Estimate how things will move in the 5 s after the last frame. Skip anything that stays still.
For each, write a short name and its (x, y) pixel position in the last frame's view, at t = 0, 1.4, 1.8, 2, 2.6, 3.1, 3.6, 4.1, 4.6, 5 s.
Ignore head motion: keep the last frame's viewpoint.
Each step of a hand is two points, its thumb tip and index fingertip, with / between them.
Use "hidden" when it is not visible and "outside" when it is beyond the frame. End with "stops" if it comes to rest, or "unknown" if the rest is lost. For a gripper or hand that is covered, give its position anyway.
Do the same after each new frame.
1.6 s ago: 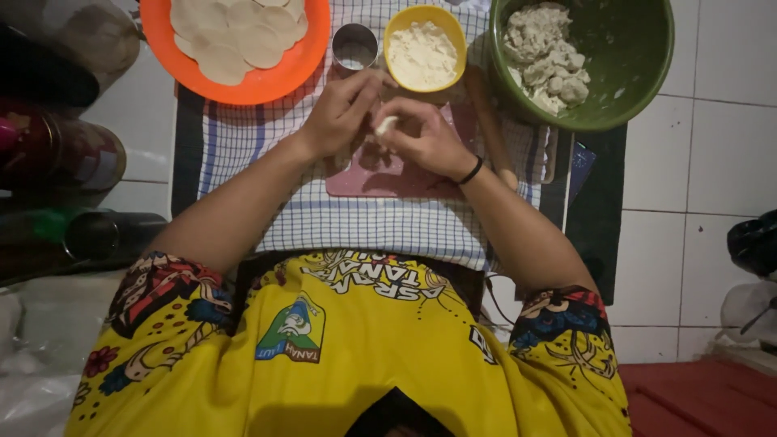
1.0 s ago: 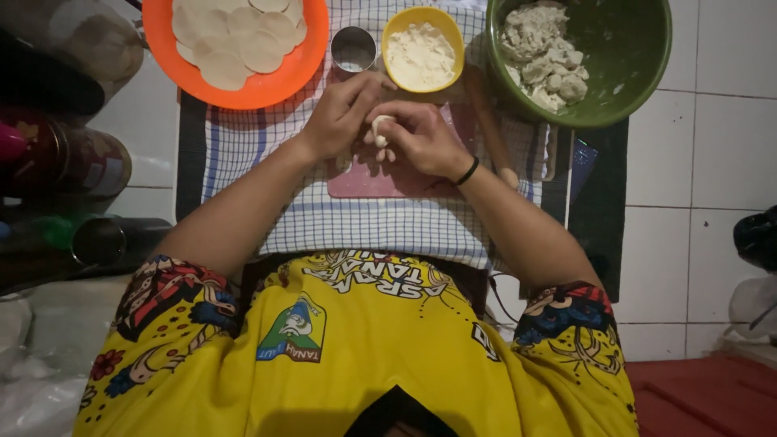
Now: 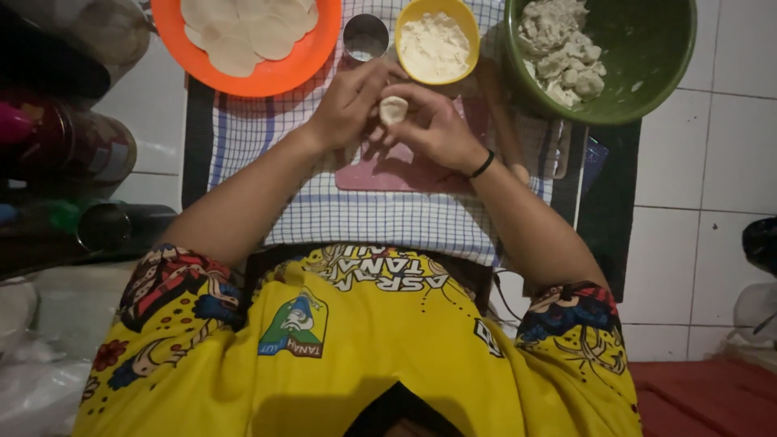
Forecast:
small white piece of dough: (393, 110) (396, 120) (386, 104) (391, 109) (389, 105) (398, 108) (404, 105) (405, 96) (407, 100) (399, 105)
right hand: (390, 137)/(379, 96) (388, 133)/(381, 119) (394, 116)/(379, 92) (399, 124)/(386, 92) (393, 128)/(382, 92) (399, 110)/(388, 100) (425, 91)/(401, 98) (405, 100)/(394, 84) (391, 119)/(389, 98) (397, 101)/(385, 105)

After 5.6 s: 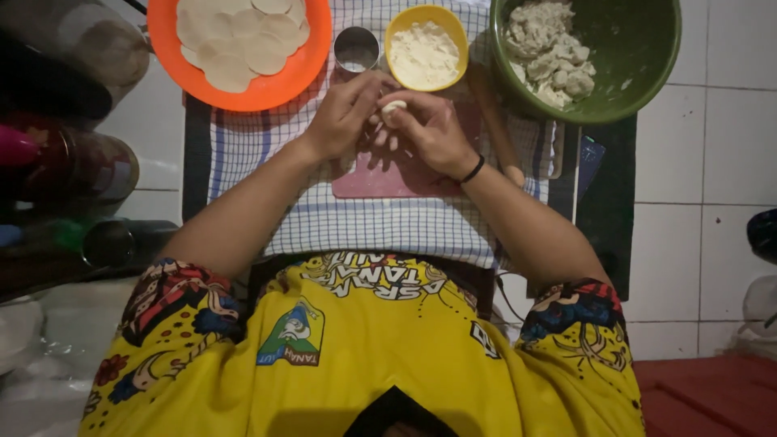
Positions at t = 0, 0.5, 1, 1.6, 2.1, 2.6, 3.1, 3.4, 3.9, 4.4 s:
small white piece of dough: (392, 110) (393, 97) (391, 99) (387, 107) (395, 94) (389, 93) stops
left hand: (378, 85)/(400, 94) (374, 82)/(393, 92) (382, 81)/(398, 84) (385, 91)/(396, 79) (387, 91)/(387, 87) (402, 107)/(401, 85) (396, 104)/(394, 82) (384, 97)/(380, 86) (385, 116)/(383, 86) (390, 107)/(386, 89)
right hand: (389, 117)/(378, 103) (388, 123)/(381, 83) (387, 109)/(376, 90) (358, 141)/(364, 101) (386, 103)/(397, 69) (398, 95)/(393, 85) (398, 98)/(401, 84) (391, 106)/(391, 94) (401, 96)/(401, 85) (382, 110)/(387, 79)

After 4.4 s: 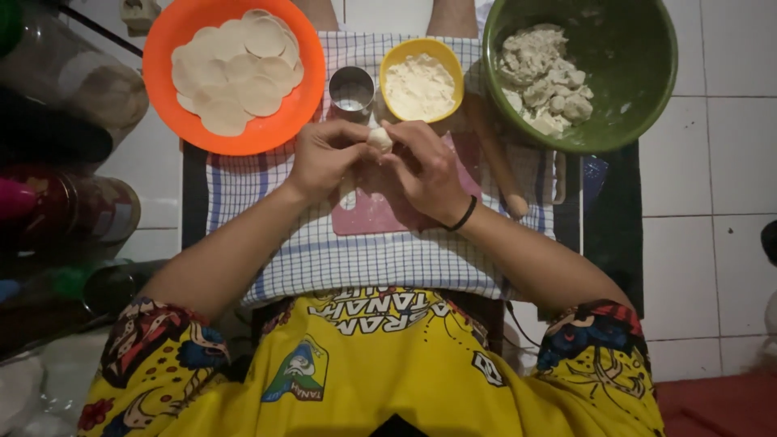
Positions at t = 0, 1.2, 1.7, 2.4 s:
left hand: (386, 150)/(381, 134) (381, 167)/(396, 140) (377, 147)/(388, 125) (383, 148)/(395, 116)
right hand: (379, 154)/(382, 126) (380, 153)/(364, 142) (387, 150)/(384, 123) (400, 140)/(393, 125)

